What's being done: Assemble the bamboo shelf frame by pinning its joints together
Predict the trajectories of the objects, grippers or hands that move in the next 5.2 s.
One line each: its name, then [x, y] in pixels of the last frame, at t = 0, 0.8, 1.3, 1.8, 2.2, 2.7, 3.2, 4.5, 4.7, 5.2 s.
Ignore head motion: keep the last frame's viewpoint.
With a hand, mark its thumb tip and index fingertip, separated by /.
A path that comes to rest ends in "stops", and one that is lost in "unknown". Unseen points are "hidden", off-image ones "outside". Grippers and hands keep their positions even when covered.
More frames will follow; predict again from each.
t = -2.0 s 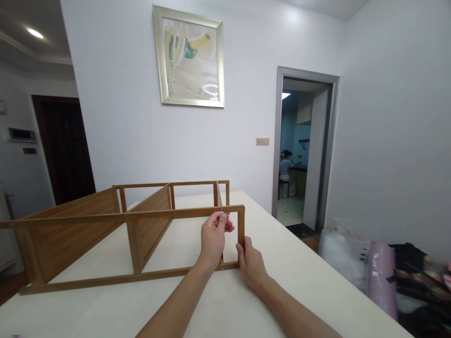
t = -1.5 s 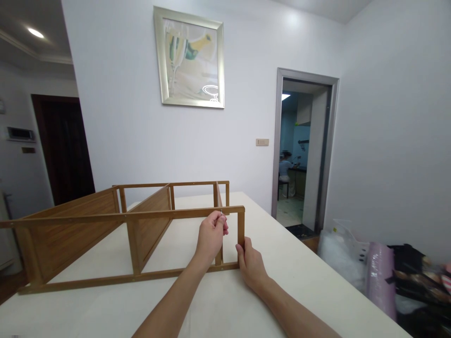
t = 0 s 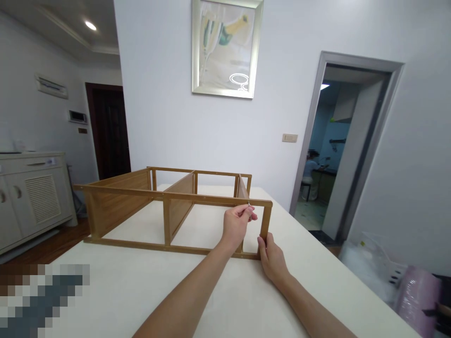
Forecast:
silver hex key: [249, 207] [254, 212] [247, 224] [242, 256] [242, 260] [240, 258] [241, 254] stops
left hand: [252, 206]/[257, 211] [258, 213]/[261, 218] [250, 225]/[253, 232] [242, 258]/[243, 269] [242, 262]/[242, 273] [241, 259]/[242, 269] [241, 257]/[244, 260] [244, 252]/[246, 256] stops
right hand: [260, 238]/[261, 241] [262, 238]/[261, 241] [261, 238]/[261, 242] [256, 256]/[257, 248] [259, 255]/[260, 250] [260, 252]/[260, 238] [260, 250]/[261, 230] [259, 239]/[259, 232] [259, 239]/[260, 232] [259, 245]/[259, 237]

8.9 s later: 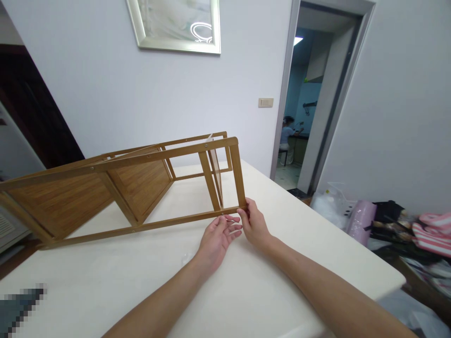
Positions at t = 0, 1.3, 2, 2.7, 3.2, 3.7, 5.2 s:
bamboo shelf frame: [142, 185] [149, 178] [148, 178] [156, 179] [171, 181] [180, 183] [194, 185]
left hand: [226, 214]/[232, 219] [227, 211]/[230, 223] [229, 212]/[231, 224] [167, 200]/[165, 219] [88, 218]/[75, 225] unknown
right hand: [241, 209]/[240, 201] [241, 208]/[240, 200] [241, 209]/[241, 202] [245, 203]/[246, 199] [257, 202]/[258, 201] [261, 202]/[262, 203] [269, 200]/[274, 193]

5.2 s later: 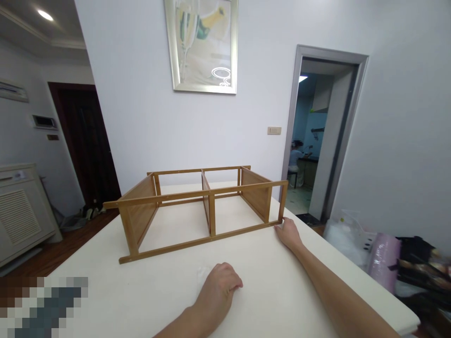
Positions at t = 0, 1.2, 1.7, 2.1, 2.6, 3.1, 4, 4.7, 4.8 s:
bamboo shelf frame: [208, 204] [207, 204] [204, 197] [206, 194] [211, 193] [213, 195] [206, 196] [212, 199] [210, 200]
left hand: [234, 280]/[243, 290] [136, 240]/[136, 240] [155, 241]/[156, 242] [186, 234]/[187, 236] [187, 233]/[192, 236] [164, 232]/[161, 225] [160, 235]/[162, 231] [179, 247]/[185, 240] [183, 252]/[189, 244]
right hand: [277, 224]/[283, 218] [216, 232]/[219, 228] [219, 214]/[219, 215] [207, 227]/[207, 225] [208, 240]/[207, 236] [215, 242]/[215, 238] [244, 231]/[240, 222] [262, 225]/[256, 215] [264, 222]/[260, 218]

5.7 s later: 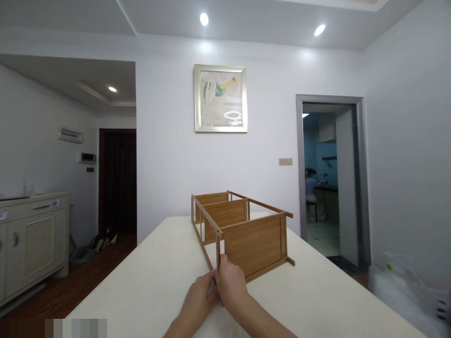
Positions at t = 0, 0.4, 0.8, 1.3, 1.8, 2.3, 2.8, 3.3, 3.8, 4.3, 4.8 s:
bamboo shelf frame: [227, 228] [227, 226] [232, 226] [232, 229] [221, 236] [217, 245] [211, 246] [228, 245] stops
silver hex key: hidden hidden hidden outside outside outside outside outside [291, 297] [317, 250] [308, 241]
right hand: [221, 271]/[219, 264] [223, 267]/[220, 265] [243, 270]/[244, 272] [264, 284]/[271, 289] [285, 273]/[283, 269] [290, 277]/[287, 270] [270, 334]/[257, 329] outside [284, 292]/[279, 291] [315, 262]/[315, 256] [318, 257]/[316, 245]

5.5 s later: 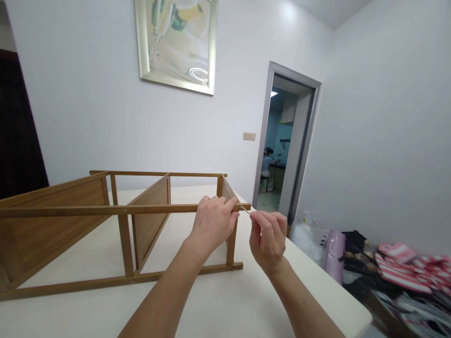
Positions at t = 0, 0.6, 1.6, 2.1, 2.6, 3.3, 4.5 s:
right hand: [254, 218]/[251, 214] [251, 220]/[248, 216] [255, 223]/[249, 215] [254, 223]/[245, 216] [250, 224]/[244, 216] [251, 229]/[241, 218] [250, 211]/[249, 207]

